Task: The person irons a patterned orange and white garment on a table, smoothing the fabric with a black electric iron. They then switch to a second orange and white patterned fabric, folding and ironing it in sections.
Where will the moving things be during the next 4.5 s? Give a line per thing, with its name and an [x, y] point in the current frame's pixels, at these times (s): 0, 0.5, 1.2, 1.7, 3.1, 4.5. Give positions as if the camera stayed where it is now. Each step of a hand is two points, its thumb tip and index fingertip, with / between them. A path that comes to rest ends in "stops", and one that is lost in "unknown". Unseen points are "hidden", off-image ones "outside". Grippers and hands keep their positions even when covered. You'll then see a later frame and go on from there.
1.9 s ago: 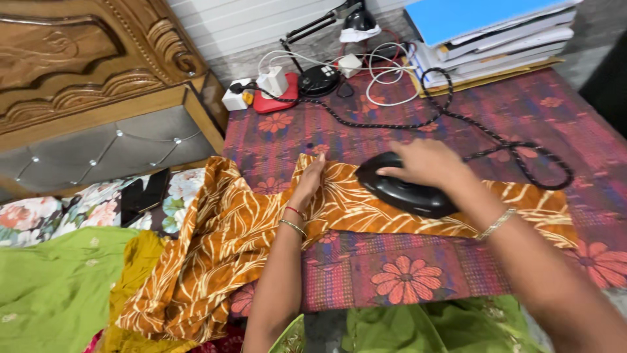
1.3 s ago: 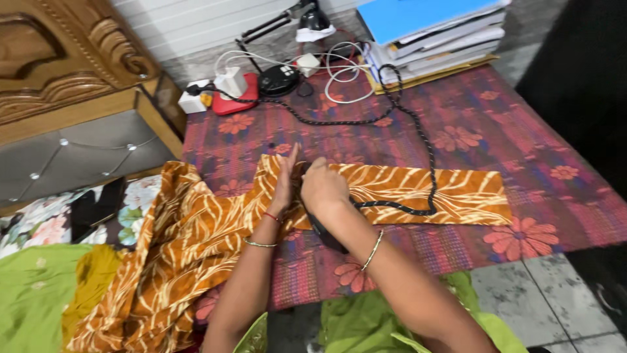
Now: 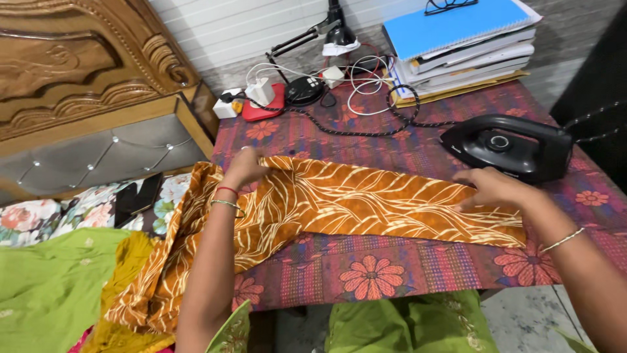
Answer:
black electric iron: [509, 149] [509, 149] [509, 149] [491, 150] [309, 212] [421, 215]
orange and white patterned garment: [269, 211] [239, 112] [261, 183] [265, 191] [246, 200] [257, 193]
left hand: [271, 172]/[269, 162] [238, 118]/[241, 108] [240, 228]/[245, 218] [269, 188]/[264, 192] [251, 222]/[253, 206] [337, 234]/[315, 204]
right hand: [456, 210]/[453, 180] [401, 151]/[406, 143] [491, 196]/[472, 186] [476, 141]/[507, 122] [286, 212]/[323, 190] [406, 214]/[424, 186]

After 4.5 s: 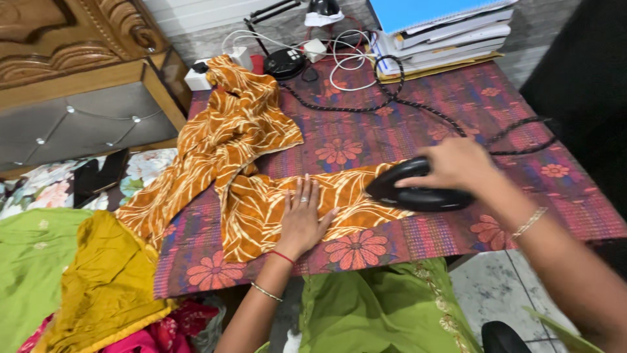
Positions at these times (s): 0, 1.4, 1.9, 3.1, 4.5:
black electric iron: [423, 187] [304, 231] [290, 243] [452, 181] [480, 129]
orange and white patterned garment: [250, 172] [232, 187] [231, 186] [238, 172] [238, 172]
left hand: [335, 211]/[311, 182] [230, 261]/[238, 253] [208, 230]/[229, 234] [320, 212]/[294, 190] [312, 209]/[275, 188]
right hand: [407, 187]/[422, 160] [303, 235]/[323, 207] [282, 242]/[314, 212] [425, 158]/[460, 150] [447, 110]/[482, 101]

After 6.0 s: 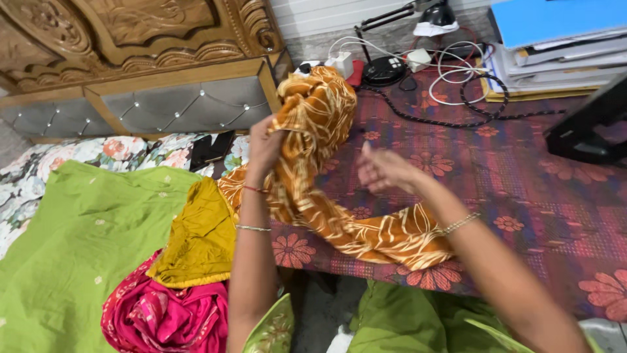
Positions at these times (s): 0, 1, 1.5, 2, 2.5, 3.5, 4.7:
orange and white patterned garment: [302, 172] [287, 60] [340, 155] [345, 171] [348, 169] [344, 169] [348, 178]
left hand: [287, 127]/[293, 119] [190, 10]/outside [351, 174]/[334, 181] [341, 186]/[335, 196] [344, 194]/[342, 204] [336, 185]/[329, 202] [342, 199]/[340, 211]
right hand: [367, 158]/[360, 174] [507, 76]/[508, 66] [563, 190]/[574, 183] outside [584, 200]/[600, 201] [614, 187]/[592, 207] [623, 194]/[601, 230]

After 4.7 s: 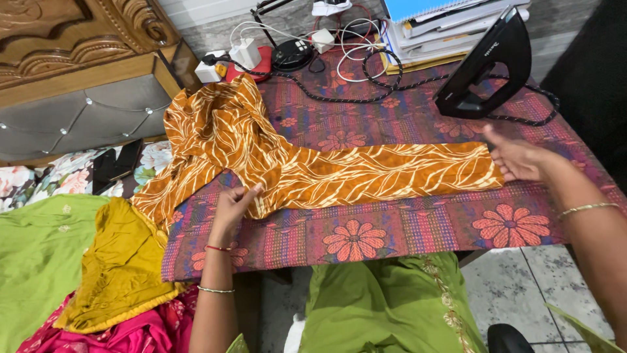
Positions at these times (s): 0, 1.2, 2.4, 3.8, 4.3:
black electric iron: [486, 69] [486, 69] [476, 63] [419, 163] [317, 171]
orange and white patterned garment: [269, 165] [272, 166] [256, 159] stops
left hand: [257, 187]/[258, 200] [369, 186]/[375, 152] [478, 196]/[480, 159] [269, 174]/[270, 148] [256, 182]/[229, 191]
right hand: [488, 131]/[480, 165] [504, 130]/[477, 161] [477, 78]/[492, 68] [388, 157]/[416, 144] [288, 168]/[311, 149]

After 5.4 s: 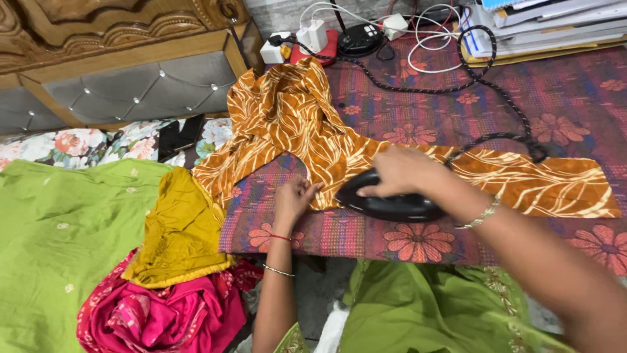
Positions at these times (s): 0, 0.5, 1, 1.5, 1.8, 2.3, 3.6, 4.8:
black electric iron: [390, 198] [400, 204] [602, 203] [450, 178] [426, 166] [387, 176] [581, 182] [507, 191]
left hand: [320, 184]/[305, 191] [331, 173]/[335, 155] [375, 202]/[367, 172] [364, 130]/[363, 129] [356, 131]/[351, 134] [351, 115]/[361, 114] [378, 192]/[364, 153] [426, 188]/[412, 147]
right hand: [365, 196]/[392, 176] [374, 202]/[401, 182] [569, 195]/[618, 188] [413, 160]/[448, 152] [390, 151]/[422, 145] [354, 163]/[381, 154] [546, 180]/[567, 156] [469, 165]/[501, 163]

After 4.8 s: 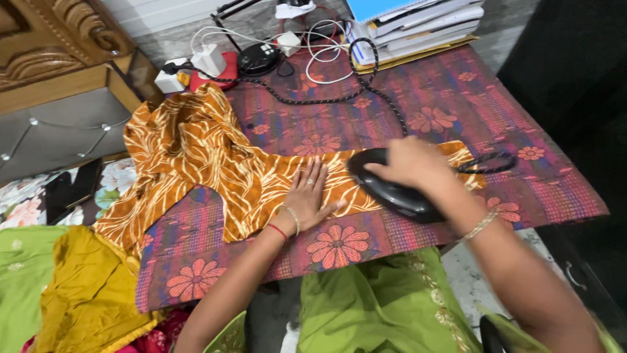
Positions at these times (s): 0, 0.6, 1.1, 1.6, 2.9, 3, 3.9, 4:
black electric iron: [400, 186] [446, 116] [449, 76] [444, 72] [448, 76] [448, 76] [419, 125] [409, 155]
orange and white patterned garment: [240, 172] [240, 172] [240, 172] [240, 172] [231, 208] [233, 193] [245, 180] [244, 178]
left hand: [338, 197]/[320, 161] [337, 204]/[315, 165] [323, 230]/[317, 180] [266, 227]/[269, 197] [61, 173]/[57, 167] [144, 149]/[146, 141] [231, 139]/[225, 141] [231, 137]/[224, 142]
right hand: [366, 170]/[393, 162] [422, 110]/[442, 88] [462, 81]/[477, 63] [449, 90]/[458, 88] [418, 193]/[423, 199] [428, 188]/[435, 196] [406, 113]/[419, 112] [387, 142]/[405, 138]

